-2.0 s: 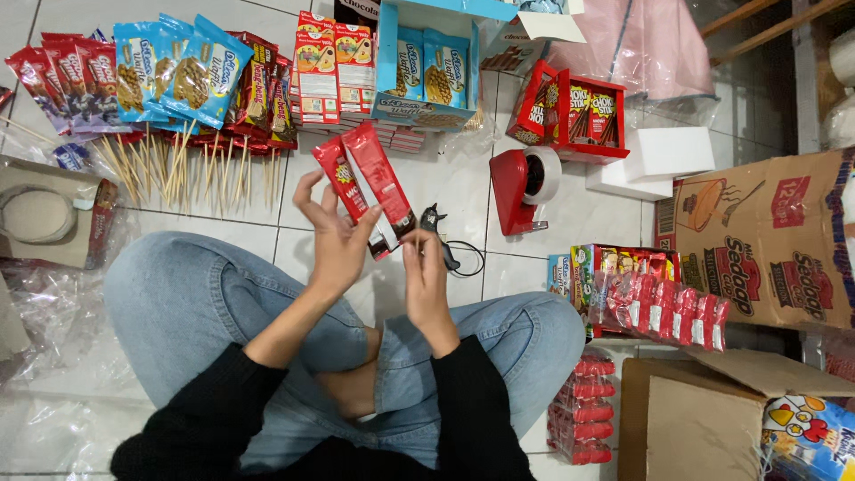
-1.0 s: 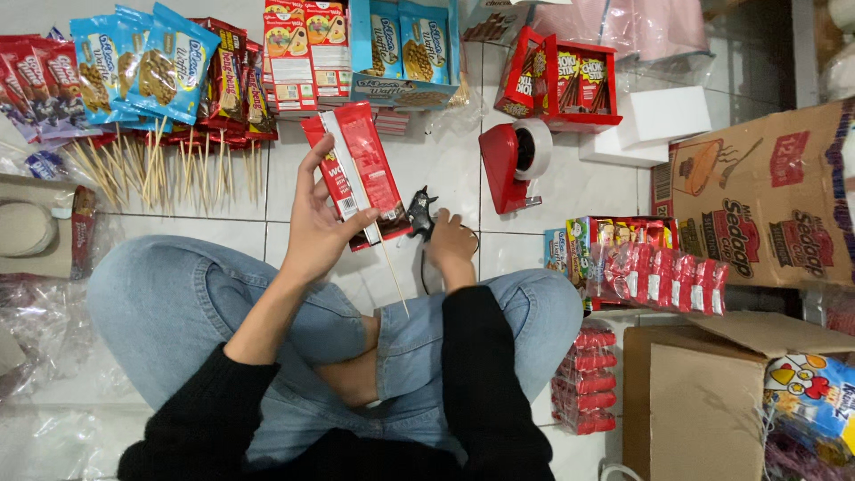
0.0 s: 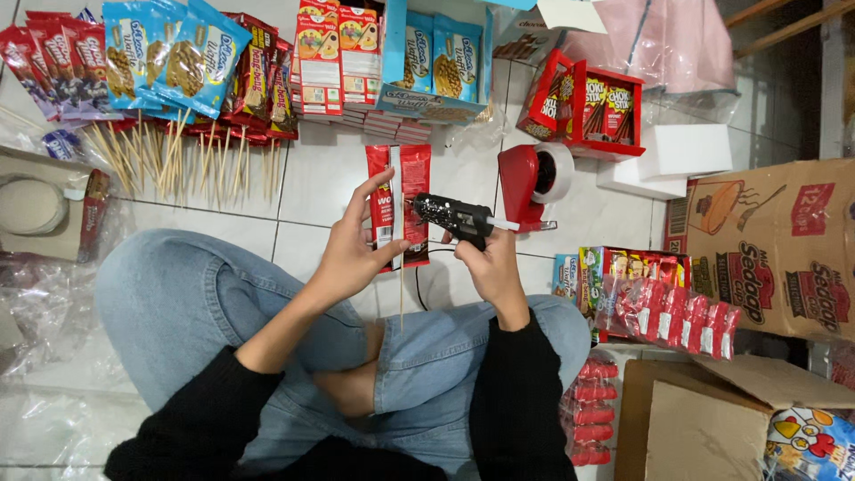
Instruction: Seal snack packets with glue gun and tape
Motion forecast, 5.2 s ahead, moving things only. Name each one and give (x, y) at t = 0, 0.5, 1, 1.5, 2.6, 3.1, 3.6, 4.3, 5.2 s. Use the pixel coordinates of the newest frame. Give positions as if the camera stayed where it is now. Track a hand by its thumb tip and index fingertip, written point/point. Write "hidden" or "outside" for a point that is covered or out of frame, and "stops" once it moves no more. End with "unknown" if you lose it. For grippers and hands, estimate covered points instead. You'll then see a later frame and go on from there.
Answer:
red Choki Stix packet on a skewer: (398, 204) (397, 205) (384, 197) (383, 197) (387, 195) (389, 193) (391, 202) (407, 230) (410, 245)
black hot glue gun: (454, 216) (452, 216) (453, 221) (444, 228) (441, 227) (470, 242) stops
left hand: (407, 244)/(390, 168) (405, 244)/(390, 169) (400, 234)/(369, 156) (403, 235)/(370, 159) (408, 234)/(362, 157) (384, 221)/(365, 169) (397, 216)/(363, 162) (417, 243)/(392, 188) (417, 261)/(401, 210)
right hand: (446, 241)/(457, 250) (451, 246)/(453, 253) (448, 247)/(458, 251) (452, 256)/(457, 262) (426, 251)/(417, 245) (417, 279)/(410, 278) (417, 287)/(411, 291) (418, 279)/(431, 250) (552, 217)/(546, 231)

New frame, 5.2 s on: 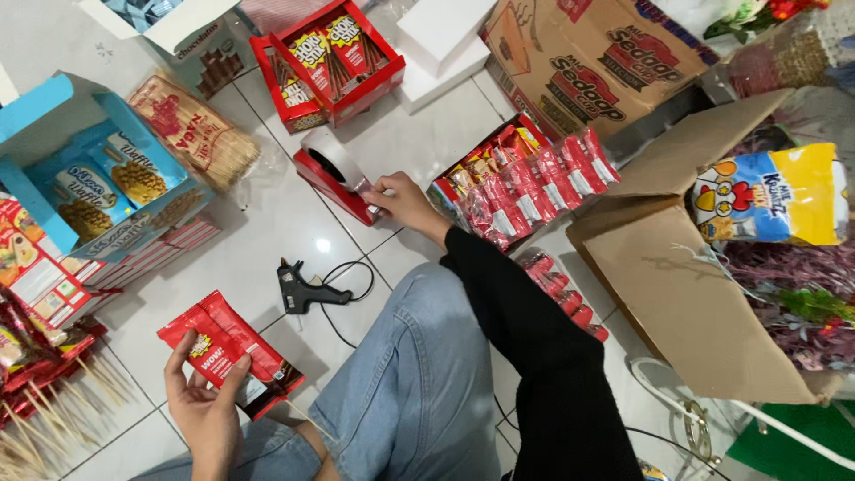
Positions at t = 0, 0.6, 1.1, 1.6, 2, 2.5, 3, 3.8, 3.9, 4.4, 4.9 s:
red Choki Stix packet on a skewer: (230, 354) (230, 347) (260, 316) (285, 337) (292, 345) (299, 343) (297, 345) (277, 336) (279, 336) (275, 331) (267, 324)
left hand: (246, 362)/(191, 334) (242, 352)/(189, 325) (267, 321)/(220, 291) (301, 347)/(256, 309) (316, 358)/(269, 320) (318, 358)/(284, 329) (318, 361)/(278, 331) (303, 364)/(239, 306) (303, 365)/(237, 304) (311, 363)/(236, 302) (313, 360)/(246, 309)
right hand: (363, 193)/(371, 207) (383, 211)/(383, 218) (381, 213)/(386, 221) (375, 266)/(364, 256) (316, 331)/(312, 299) (311, 333)/(326, 298) (307, 332)/(336, 317) (352, 276)/(361, 235) (368, 211)/(374, 187) (365, 185)/(376, 198) (388, 223)/(389, 229)

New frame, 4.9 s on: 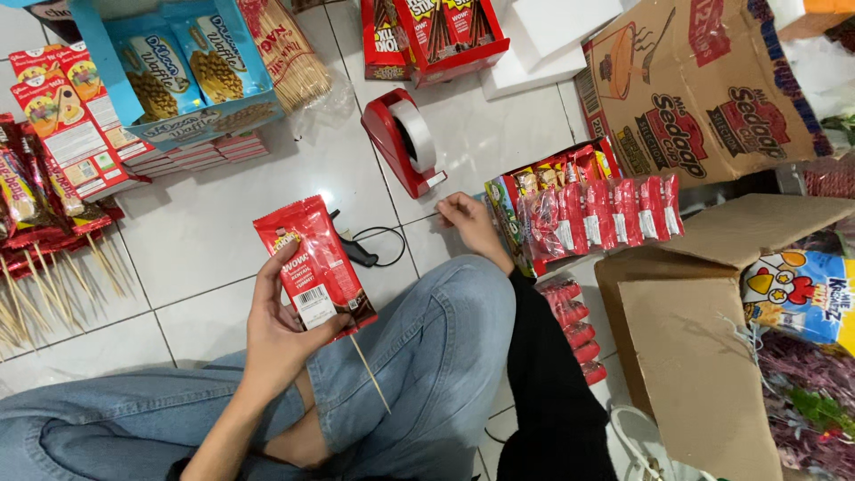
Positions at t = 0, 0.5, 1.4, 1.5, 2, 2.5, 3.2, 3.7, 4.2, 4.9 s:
red Choki Stix packet on a skewer: (314, 270) (318, 270) (309, 275) (310, 278) (312, 286) (321, 287) (326, 297) (288, 281) (298, 280) (307, 277)
left hand: (349, 320)/(296, 248) (350, 320)/(299, 247) (352, 328)/(292, 260) (355, 330)/(297, 263) (356, 340)/(296, 270) (355, 343)/(303, 270) (360, 357)/(306, 292) (335, 337)/(264, 277) (342, 327)/(269, 266) (361, 345)/(276, 260)
right hand: (440, 205)/(438, 211) (437, 197)/(436, 207) (370, 305)/(367, 298) (360, 309)/(359, 301) (341, 316)/(344, 301) (345, 310)/(364, 290) (352, 307)/(382, 298) (344, 322)/(374, 294) (351, 327)/(378, 292) (355, 324)/(375, 291)

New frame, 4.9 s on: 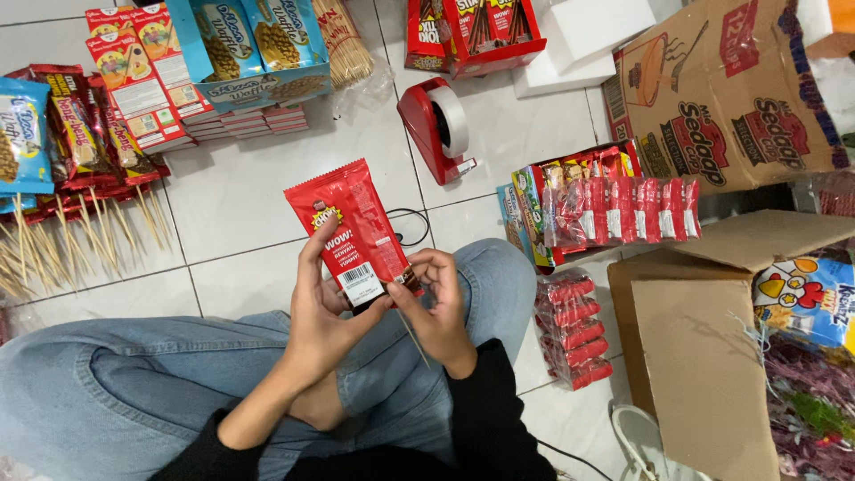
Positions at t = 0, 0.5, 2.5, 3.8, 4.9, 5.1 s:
red Choki Stix packet on a skewer: (353, 235) (325, 237) hidden hidden hidden hidden
left hand: (397, 303)/(329, 215) (341, 275)/(323, 234) (124, 239)/(141, 165) (443, 132)/(442, 75) (444, 117)/(454, 64) (446, 116)/(454, 63)
right hand: (391, 285)/(412, 258) (390, 285)/(410, 253) (460, 160)/(474, 142) (453, 126)/(462, 111) (444, 126)/(462, 104) (441, 144)/(461, 110)

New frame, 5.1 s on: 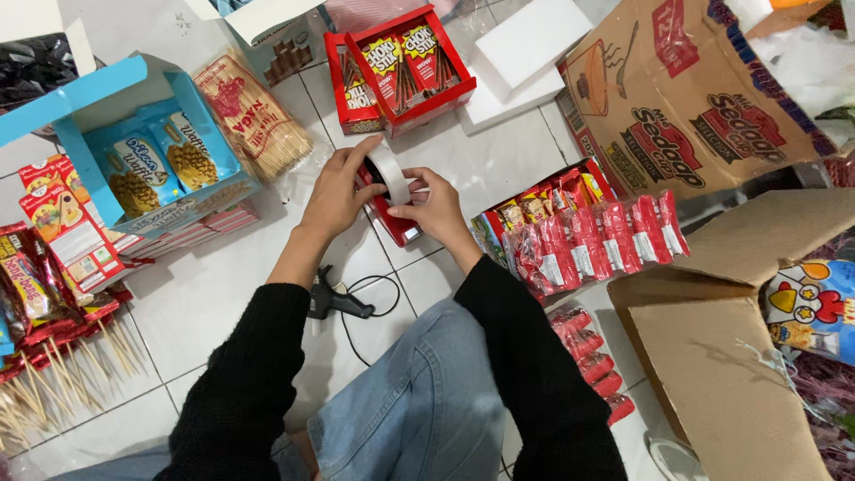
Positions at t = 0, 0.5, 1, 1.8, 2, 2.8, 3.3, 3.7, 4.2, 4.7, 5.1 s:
left hand: (385, 188)/(379, 136) (385, 187)/(379, 136) (378, 188)/(378, 135) (372, 184)/(371, 138) (371, 183)/(363, 136) (386, 206)/(350, 156) (418, 234)/(349, 182) (419, 240)/(379, 173) (433, 238)/(462, 191) (415, 247)/(382, 186) (415, 245)/(413, 175)
right hand: (389, 215)/(404, 174) (398, 214)/(416, 181) (398, 214)/(416, 186) (414, 234)/(435, 207) (424, 247)/(446, 222) (417, 242)/(435, 216) (431, 254)/(435, 226) (432, 254)/(433, 228) (433, 253)/(430, 234) stops

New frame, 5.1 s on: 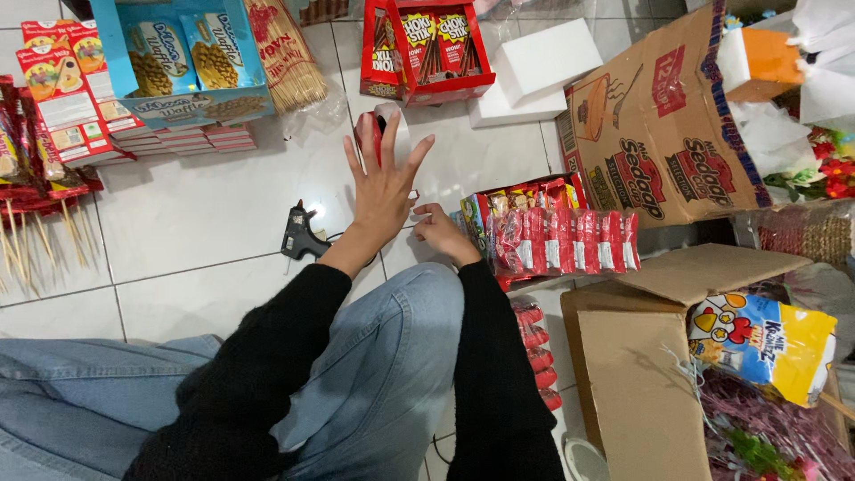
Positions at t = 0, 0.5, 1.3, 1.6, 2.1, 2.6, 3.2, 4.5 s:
clear-wrapped multipack of red snacks: (562, 242) (562, 242) (562, 242) (562, 242) (573, 242) (539, 228) (306, 265) (228, 279)
left hand: (409, 205)/(429, 134) (413, 203)/(391, 126) (414, 205)/(418, 154) (360, 216)/(342, 172) (193, 250)/(168, 259) (185, 248)/(90, 204) (225, 316)/(181, 214) (163, 279)/(140, 232)
right hand: (418, 230)/(418, 214) (416, 232)/(416, 217) (417, 231)/(418, 215) (425, 225)/(424, 206) (541, 293)/(524, 216) (525, 269)/(553, 196) (306, 244)/(346, 181) (210, 315)/(226, 221)

